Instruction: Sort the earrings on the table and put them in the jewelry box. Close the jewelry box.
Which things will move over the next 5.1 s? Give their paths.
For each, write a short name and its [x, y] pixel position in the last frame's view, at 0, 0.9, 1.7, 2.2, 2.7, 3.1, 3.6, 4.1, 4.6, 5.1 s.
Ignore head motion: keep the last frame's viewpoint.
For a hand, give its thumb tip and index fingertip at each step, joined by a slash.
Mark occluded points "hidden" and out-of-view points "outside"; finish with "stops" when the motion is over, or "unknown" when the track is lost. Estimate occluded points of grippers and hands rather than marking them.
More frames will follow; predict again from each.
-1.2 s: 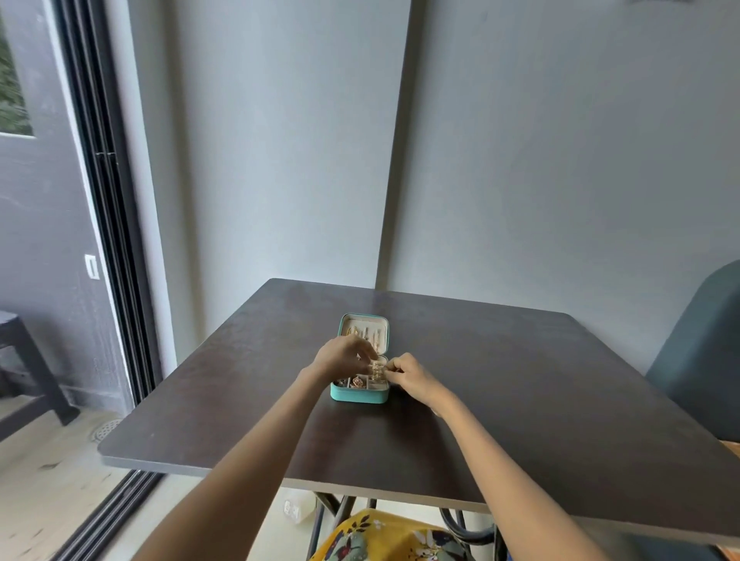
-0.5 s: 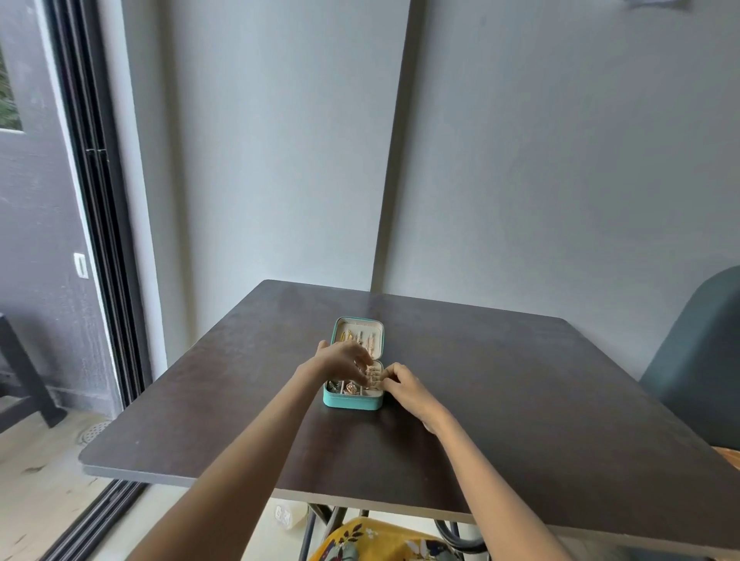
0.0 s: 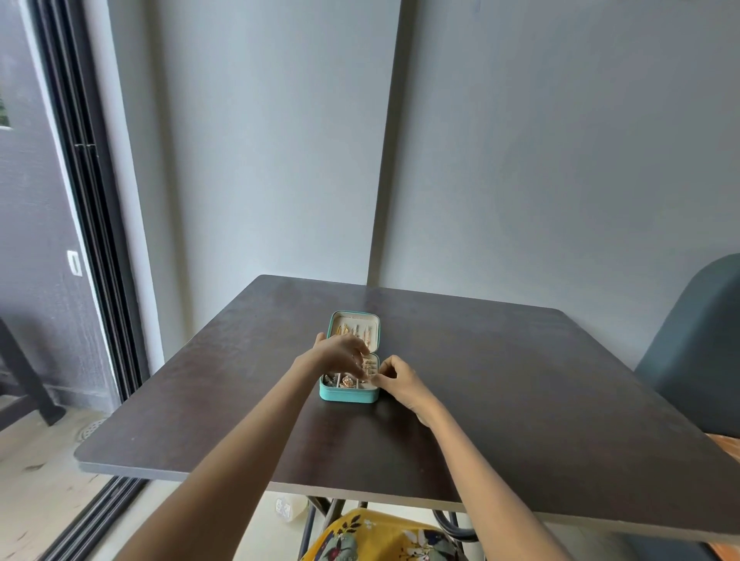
teal jewelry box: [350, 369] [355, 363] [388, 359] [394, 371] [394, 368] [397, 344] [403, 345] [408, 344] stops
left hand: [367, 374]/[369, 354] [331, 345]/[334, 338] [360, 352]/[360, 334] [360, 362]/[363, 346] [390, 401]/[361, 344] [400, 367]/[374, 342] [367, 356]/[375, 331] [372, 352]/[393, 341] [373, 348]/[387, 346] [378, 350]/[383, 351]
right hand: [368, 376]/[380, 377] [378, 350]/[377, 341] [405, 347]/[398, 332] [416, 357]/[407, 340] [424, 356]/[410, 343] [385, 361]/[417, 332] [405, 363]/[412, 334] [408, 377]/[418, 331] [405, 374]/[422, 329] [406, 370]/[424, 330]

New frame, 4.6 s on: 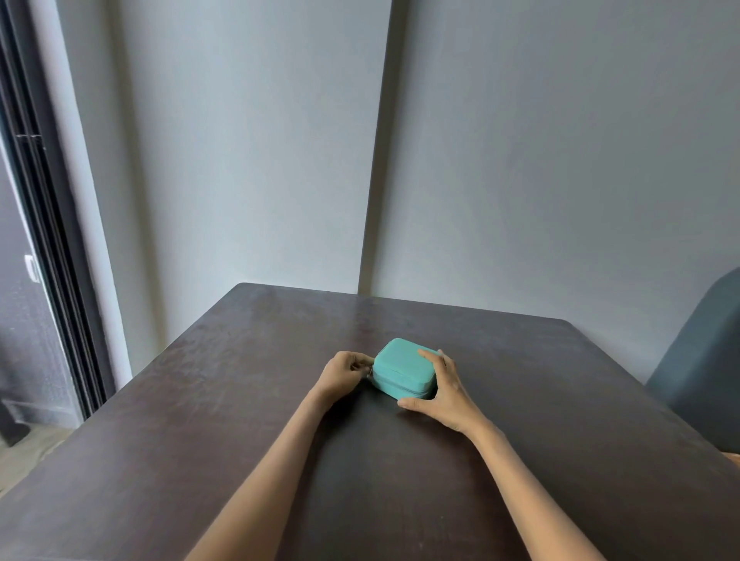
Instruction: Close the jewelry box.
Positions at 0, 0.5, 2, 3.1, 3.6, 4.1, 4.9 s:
teal jewelry box: [404, 368] [404, 367] [407, 357] [389, 356] [390, 356] [390, 358] [360, 300]
left hand: [363, 372]/[379, 369] [368, 376]/[374, 375] [416, 388]/[417, 358] [402, 375]/[404, 372] [400, 369]/[401, 363] [402, 367]/[403, 346] [352, 311]/[341, 290]
right hand: [399, 405]/[419, 350] [400, 400]/[421, 351] [426, 383]/[431, 370] [422, 382]/[421, 386] [414, 348]/[409, 351] [422, 349]/[421, 340] [371, 299]/[371, 310]

